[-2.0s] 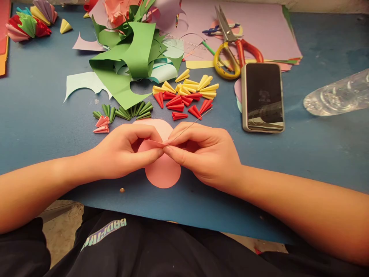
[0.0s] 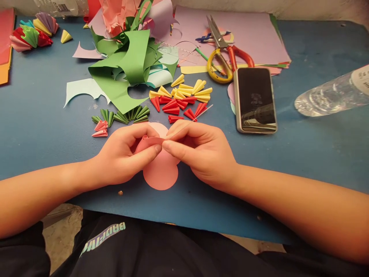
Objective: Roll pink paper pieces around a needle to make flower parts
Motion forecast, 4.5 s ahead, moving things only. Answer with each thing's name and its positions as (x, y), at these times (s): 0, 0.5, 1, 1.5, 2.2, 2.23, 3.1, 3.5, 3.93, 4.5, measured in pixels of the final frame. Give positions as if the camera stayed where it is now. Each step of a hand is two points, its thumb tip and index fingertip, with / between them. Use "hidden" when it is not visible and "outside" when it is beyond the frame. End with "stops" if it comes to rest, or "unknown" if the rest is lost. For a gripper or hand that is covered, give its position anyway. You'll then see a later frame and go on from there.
thin metal needle: (190, 122) (171, 135) (172, 133) (173, 134) (173, 128) (173, 128) (171, 129) (174, 128) stops
left hand: (162, 148)/(156, 153) (162, 150)/(154, 154) (160, 148)/(154, 151) (161, 145)/(154, 151) (164, 147)/(153, 151) (164, 147)/(152, 152) (162, 146)/(154, 153) (159, 147)/(150, 158) (161, 148)/(152, 153) (158, 144)/(148, 158)
right hand: (162, 143)/(171, 150) (162, 138)/(164, 143) (161, 135)/(164, 142) (154, 148)/(160, 144) (158, 142)/(162, 144) (158, 142)/(162, 144) (160, 142)/(161, 146) (159, 144)/(162, 148) (158, 141)/(161, 146) (155, 148)/(162, 148)

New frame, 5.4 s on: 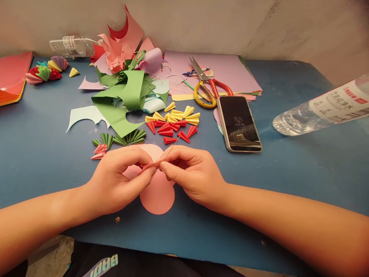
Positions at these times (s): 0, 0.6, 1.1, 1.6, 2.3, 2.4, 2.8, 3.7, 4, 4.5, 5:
thin metal needle: (167, 155) (166, 155) (164, 154) (165, 151) (165, 152) (165, 152) (164, 149) (167, 148) (169, 146) (171, 149) (172, 149)
left hand: (155, 167)/(153, 176) (155, 168)/(157, 175) (151, 170)/(155, 175) (154, 169)/(154, 175) (156, 164)/(148, 151) (156, 164)/(147, 151) (156, 166)/(150, 149) (160, 170)/(155, 149) stops
right hand: (158, 164)/(159, 170) (151, 174)/(159, 172) (151, 175)/(159, 172) (152, 172)/(160, 170) (153, 166)/(154, 168) (154, 165)/(157, 172) (153, 163)/(157, 169) (154, 165)/(158, 169) (155, 162)/(157, 169) (155, 164)/(159, 170) (155, 165)/(159, 169)

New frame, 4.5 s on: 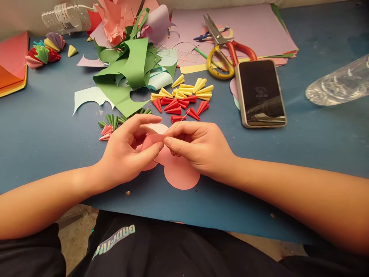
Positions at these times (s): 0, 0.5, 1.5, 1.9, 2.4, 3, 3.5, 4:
left hand: (166, 145)/(161, 123) (168, 146)/(160, 123) (167, 148)/(163, 123) (171, 147)/(164, 149) (171, 148)/(168, 144) (178, 148)/(165, 147) (177, 149)/(160, 152) (176, 151)/(165, 153)
right hand: (161, 140)/(165, 147) (161, 142)/(165, 146) (163, 142)/(168, 145) (164, 142)/(173, 146) (162, 140)/(169, 142) (162, 138)/(167, 142) stops

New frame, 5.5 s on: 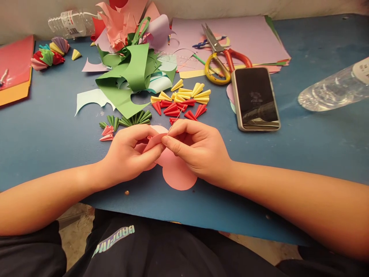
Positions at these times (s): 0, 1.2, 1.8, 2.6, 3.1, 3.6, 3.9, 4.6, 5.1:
left hand: (165, 146)/(161, 150) (163, 149)/(157, 158) (164, 151)/(157, 157) (165, 149)/(157, 158) (161, 149)/(150, 159) (158, 148)/(148, 154) (159, 148)/(143, 156) stops
right hand: (160, 140)/(166, 143) (156, 148)/(164, 149) (157, 146)/(170, 150) (158, 146)/(163, 149) (158, 145)/(158, 144) (160, 142)/(163, 146) (159, 144)/(163, 146) (159, 147)/(164, 151) (157, 145)/(165, 147)

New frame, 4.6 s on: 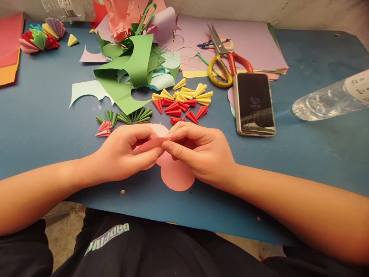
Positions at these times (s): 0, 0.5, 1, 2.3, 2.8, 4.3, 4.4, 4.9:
thin metal needle: (179, 123) (175, 122) (174, 126) (169, 137) (173, 141) hidden hidden hidden
left hand: (162, 150)/(146, 157) (164, 150)/(145, 155) (161, 157)/(143, 161) (161, 150)/(150, 162) (163, 148)/(156, 147) (158, 151)/(159, 153) (158, 152)/(160, 153) (159, 150)/(157, 153)
right hand: (160, 147)/(165, 151) (158, 145)/(165, 147) (154, 158)/(168, 152) (160, 150)/(161, 151) (162, 147)/(165, 149) (157, 153)/(168, 154) stops

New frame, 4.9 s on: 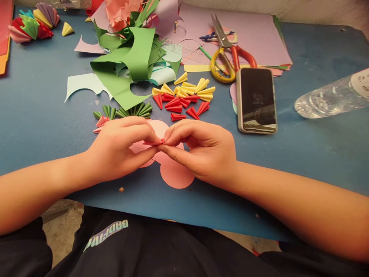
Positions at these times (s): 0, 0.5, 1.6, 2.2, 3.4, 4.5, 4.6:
pink paper piece: (156, 143) (149, 150) (158, 132) (156, 138) (153, 142) stops
thin metal needle: hidden (176, 143) (175, 124) (171, 133) (175, 134) (174, 125) (174, 125)
left hand: (159, 148)/(157, 150) (151, 152)/(147, 153) (164, 146)/(162, 119) (165, 146)/(157, 134) (170, 158)/(154, 143) (176, 155)/(160, 156) (174, 155)/(160, 156)
right hand: (159, 149)/(167, 151) (161, 146)/(160, 149) (164, 131)/(169, 130) (159, 135)/(165, 136) (159, 151)/(161, 152) stops

